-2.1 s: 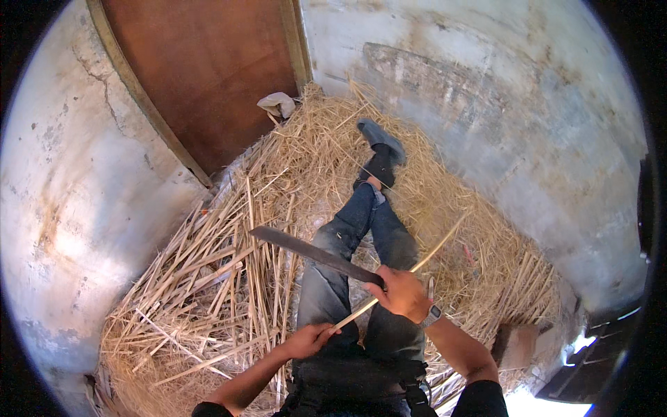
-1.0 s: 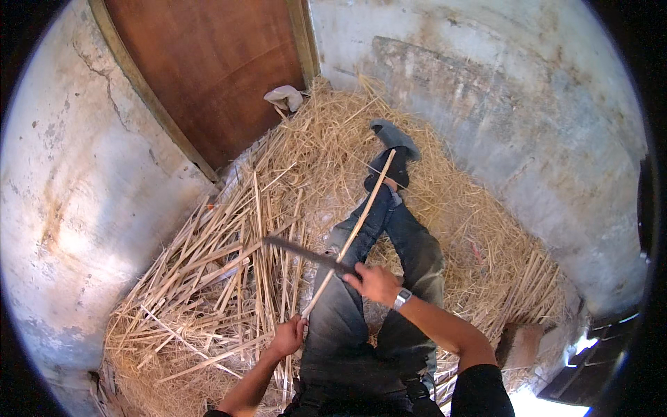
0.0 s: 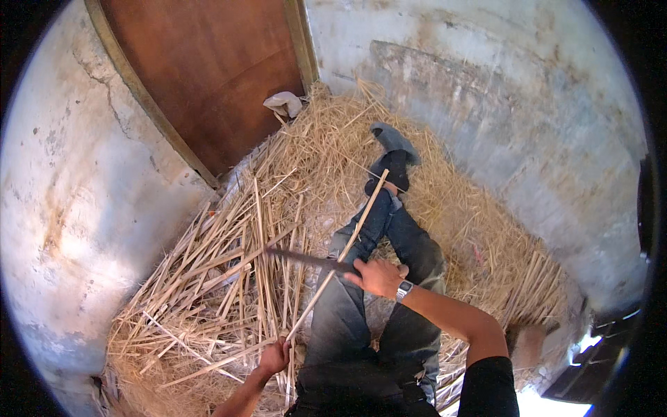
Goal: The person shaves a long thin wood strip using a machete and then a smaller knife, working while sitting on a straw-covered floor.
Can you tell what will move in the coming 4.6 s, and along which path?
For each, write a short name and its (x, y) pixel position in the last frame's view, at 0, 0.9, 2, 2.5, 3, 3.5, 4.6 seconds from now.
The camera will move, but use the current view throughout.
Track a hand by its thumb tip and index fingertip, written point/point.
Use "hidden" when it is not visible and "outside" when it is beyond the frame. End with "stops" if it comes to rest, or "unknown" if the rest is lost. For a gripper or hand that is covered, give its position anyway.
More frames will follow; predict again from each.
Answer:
long thin wood strip: (342, 257) (343, 257) (350, 259) (346, 258) (350, 255) (362, 242) (359, 240)
machete: (331, 265) (352, 242) (388, 191) (376, 209) (389, 202) (394, 200) (361, 231)
left hand: (287, 345)/(284, 346) (284, 344)/(282, 350) (290, 341)/(287, 341) (290, 341)/(287, 342) (291, 334)/(288, 337) (303, 320)/(300, 324) (302, 317)/(299, 321)
right hand: (353, 269)/(368, 264) (374, 248)/(387, 244) (392, 207)/(398, 217) (390, 223)/(398, 232) (396, 222)/(402, 231) (391, 227)/(396, 236) (376, 245)/(385, 253)

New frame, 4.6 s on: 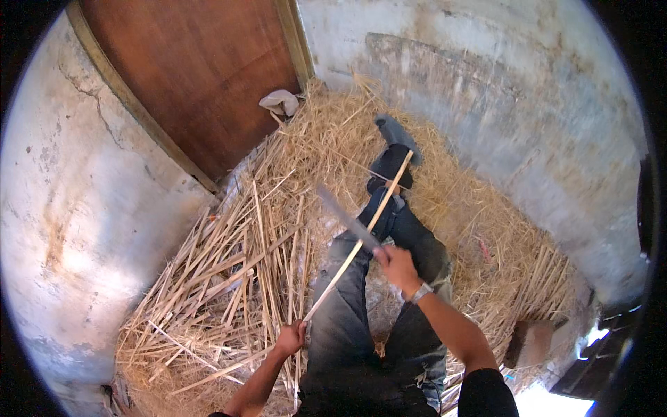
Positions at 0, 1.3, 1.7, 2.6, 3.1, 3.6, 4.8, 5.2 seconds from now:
long thin wood strip: (361, 242) (377, 234) (372, 235) (368, 244) (374, 236) (371, 237) (371, 194) (372, 179)
machete: (362, 234) (393, 194) (387, 198) (377, 220) (366, 225) (357, 236) (348, 227) (413, 175)
left hand: (306, 323)/(303, 327) (314, 317)/(310, 313) (312, 319)/(311, 310) (309, 319)/(309, 308) (312, 318)/(311, 309) (313, 317)/(313, 309) (327, 305)/(327, 301) (327, 308)/(325, 300)
right hand: (378, 248)/(388, 256) (395, 221)/(401, 232) (393, 221)/(401, 230) (390, 238)/(398, 245) (377, 246)/(385, 253) (372, 254)/(382, 260) (373, 253)/(388, 257) (391, 228)/(399, 225)

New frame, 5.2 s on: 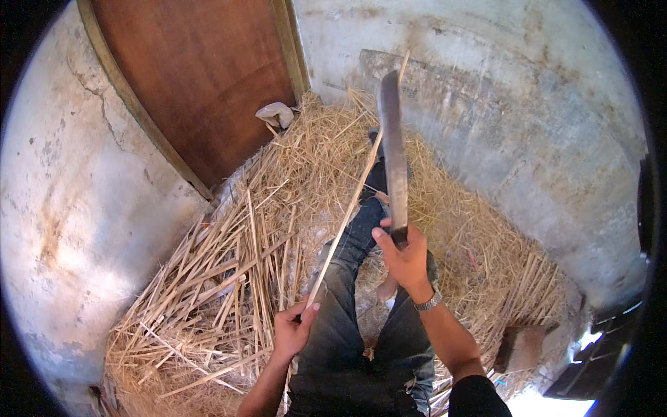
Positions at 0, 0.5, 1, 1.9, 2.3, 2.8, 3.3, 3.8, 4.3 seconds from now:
long thin wood strip: (360, 188) (395, 190) (408, 214) (373, 202) (365, 203) (363, 196) (373, 199) (367, 196) (362, 185)
machete: (397, 182) (394, 157) (494, 147) (428, 142) (356, 197) (379, 171) (425, 154) (385, 166) (376, 155)
left hand: (316, 309)/(315, 302) (310, 311)/(307, 299) (300, 325)/(299, 312) (288, 330)/(290, 321) (293, 317)/(291, 306) (292, 316)/(290, 304) (293, 323)/(292, 313) (304, 322)/(317, 318) (301, 309)/(316, 309)
right hand: (376, 231)/(384, 229) (382, 207)/(397, 216) (452, 177)/(454, 186) (444, 183)/(437, 200) (382, 225)/(390, 230) (397, 208)/(398, 216) (433, 186)/(425, 205) (394, 205)/(402, 214) (382, 198)/(395, 207)

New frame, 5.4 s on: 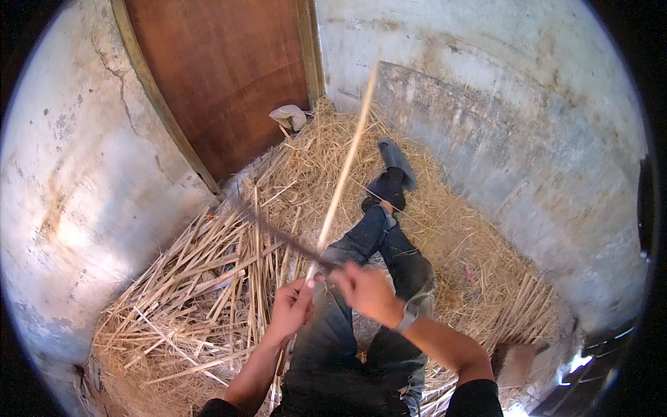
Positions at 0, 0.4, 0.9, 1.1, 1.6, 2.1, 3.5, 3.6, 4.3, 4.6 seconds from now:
long thin wood strip: (337, 198) (331, 205) (275, 191) (295, 189) (261, 203) (328, 274) (349, 250) (357, 253) (424, 245) (385, 235)
machete: (307, 252) (318, 239) (486, 258) (505, 314) (481, 344) stops
small pink-handled knife: hidden hidden hidden hidden hidden hidden hidden hidden (471, 320) (454, 297)
left hand: (311, 287)/(322, 285) (305, 282)/(325, 289) (268, 275)/(284, 286) (285, 265)/(304, 264) (362, 265)/(369, 252) (304, 287)/(303, 269) (302, 333)/(303, 326) (305, 335)/(307, 328) (341, 355)/(344, 340) (325, 341)/(332, 328)
right hand: (346, 265)/(355, 266) (355, 255)/(366, 262) (478, 275)/(476, 277) (497, 310)/(499, 310) (390, 286)/(393, 277) (418, 278)/(423, 272) (424, 326)/(424, 331) (429, 330)/(424, 336) (466, 327)/(462, 328) (459, 304)/(452, 305)

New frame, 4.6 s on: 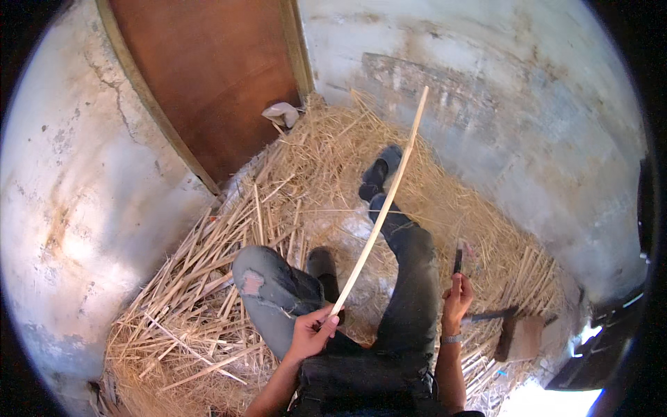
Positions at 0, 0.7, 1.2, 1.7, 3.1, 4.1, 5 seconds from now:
long thin wood strip: (384, 212) (374, 162) (391, 165) (388, 150) (404, 161) (385, 148) (414, 160)
small pink-handled knife: (456, 269) (410, 100) (410, 125) (382, 166) (432, 127) (419, 139) (423, 141)
left hand: (336, 318)/(342, 306) (349, 215)/(360, 200) (372, 205)/(372, 200) (378, 188)/(379, 179) (381, 205)/(384, 187) (372, 197)/(372, 174) (390, 198)/(399, 194)
right hand: (462, 275)/(455, 277) (419, 103)/(427, 111) (414, 128)/(425, 142) (392, 168)/(404, 180) (433, 135)/(432, 128) (419, 152)/(417, 143) (412, 156)/(419, 146)

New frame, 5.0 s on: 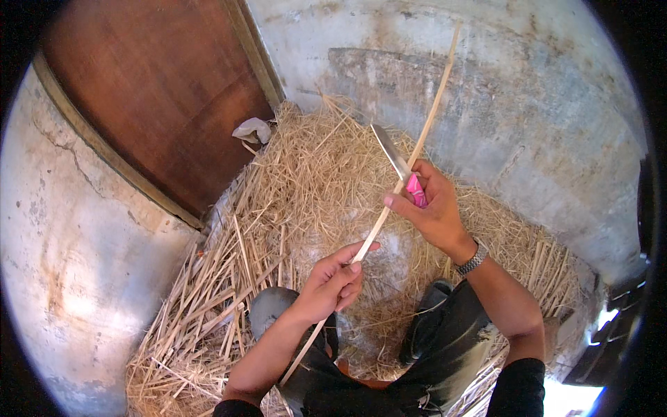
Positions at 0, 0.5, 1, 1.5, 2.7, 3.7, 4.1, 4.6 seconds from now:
long thin wood strip: (391, 201) (393, 199) (380, 188) (372, 185) (397, 183) (257, 134) (282, 255) (334, 274)
small pink-handled knife: (402, 171) (395, 177) (389, 192) (363, 213) (416, 180) (385, 215) (366, 220) (374, 229)
left hand: (361, 263)/(376, 247) (366, 270)/(366, 236) (358, 264)/(361, 238) (354, 261)/(348, 234) (362, 271)/(361, 239) (299, 240)/(308, 220) (304, 249)/(321, 231) (319, 320)/(305, 278)
right hand: (387, 197)/(397, 178) (386, 202)/(397, 165) (383, 209)/(389, 197) (362, 232)/(375, 232) (392, 187)/(391, 181) (362, 236)/(362, 216) (377, 228)/(368, 205) (398, 227)/(384, 216)

